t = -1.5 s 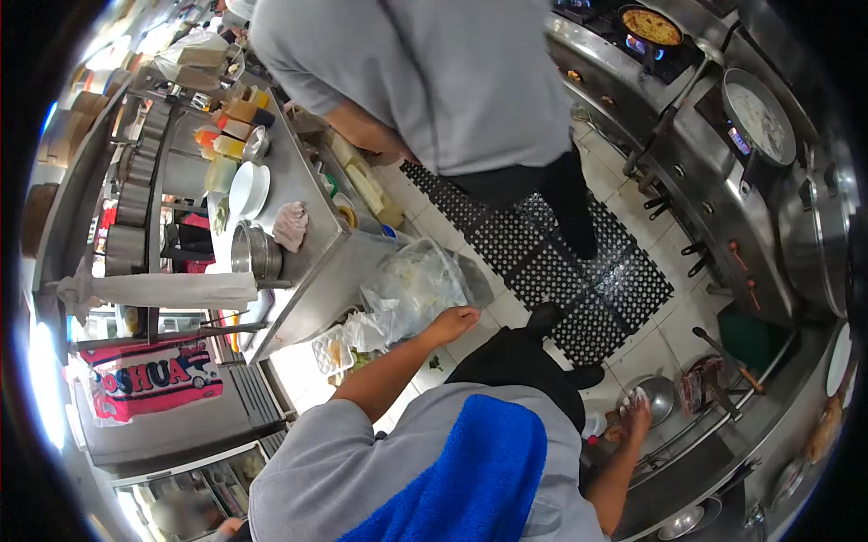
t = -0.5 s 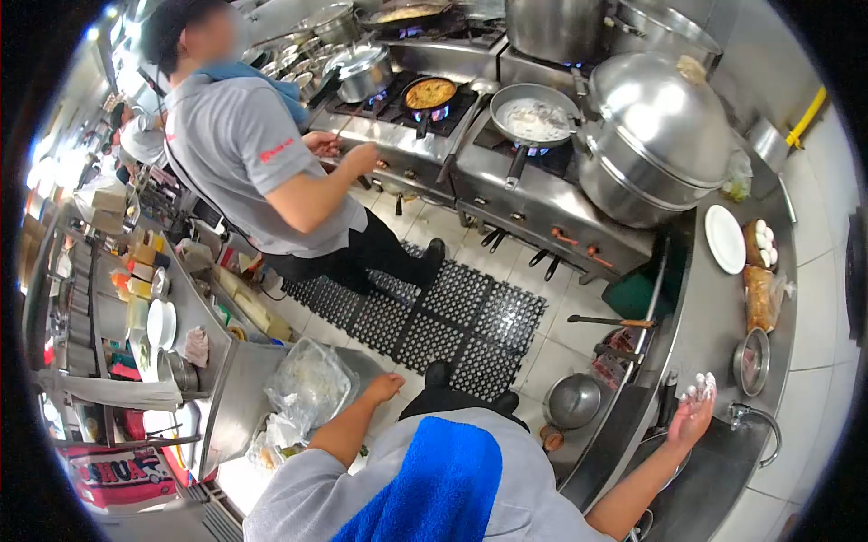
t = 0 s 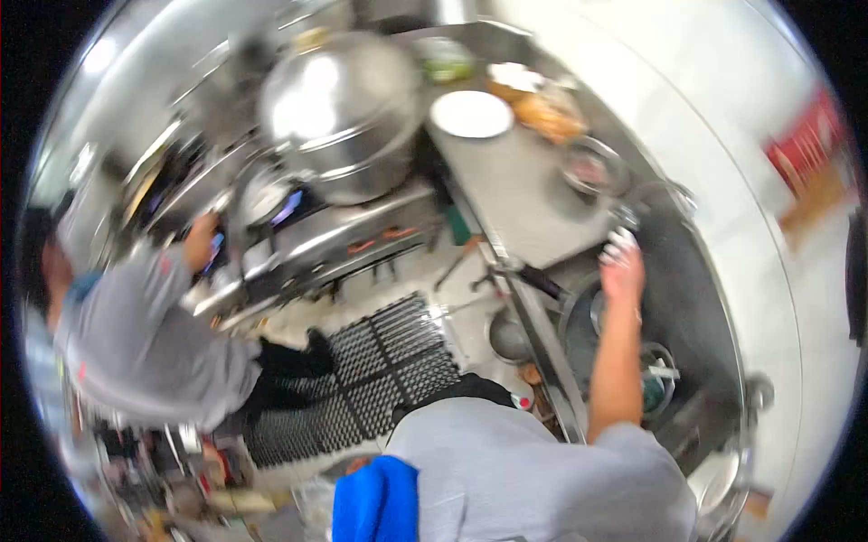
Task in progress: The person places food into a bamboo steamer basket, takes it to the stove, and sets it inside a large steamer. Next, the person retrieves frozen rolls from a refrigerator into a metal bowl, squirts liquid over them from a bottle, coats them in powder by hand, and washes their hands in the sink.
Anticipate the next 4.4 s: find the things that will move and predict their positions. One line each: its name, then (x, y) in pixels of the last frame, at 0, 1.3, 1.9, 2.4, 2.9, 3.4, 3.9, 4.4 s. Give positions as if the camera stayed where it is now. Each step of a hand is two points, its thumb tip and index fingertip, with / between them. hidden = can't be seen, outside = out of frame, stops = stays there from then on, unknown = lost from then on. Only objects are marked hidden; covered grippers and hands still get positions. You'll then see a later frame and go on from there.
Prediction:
left hand: (370, 457)/(366, 454) (358, 452)/(363, 453) (396, 389)/(399, 388) (630, 264)/(631, 265) (654, 226)/(652, 235) (670, 241)/(662, 225) (592, 295)/(593, 291) (359, 421)/(359, 425)
right hand: (628, 237)/(621, 223) (655, 236)/(649, 237) (657, 217)/(660, 240) (664, 213)/(662, 227) (670, 241)/(655, 225) (668, 225)/(650, 215) (644, 243)/(638, 239) (627, 202)/(602, 204)

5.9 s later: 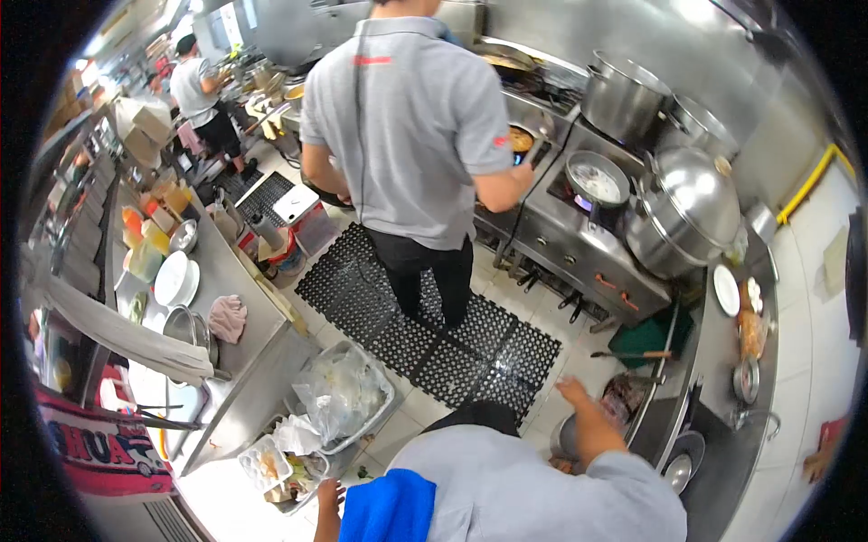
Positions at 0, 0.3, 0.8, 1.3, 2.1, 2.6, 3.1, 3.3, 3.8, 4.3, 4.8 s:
left hand: (334, 474)/(336, 476) (347, 495)/(348, 493) (345, 535)/(351, 534) (267, 532)/(273, 532) outside outside outside outside (164, 520)/(168, 521) (142, 497)/(144, 497) (148, 491)/(152, 491)
right hand: (550, 380)/(553, 373) (513, 409)/(513, 411) (413, 355)/(414, 357) (355, 430)/(358, 428) (208, 324)/(214, 299) (227, 392)/(238, 366) (287, 533)/(289, 528) (252, 507)/(256, 505) (152, 457)/(157, 457) (186, 493)/(190, 496) (173, 506)/(178, 508)

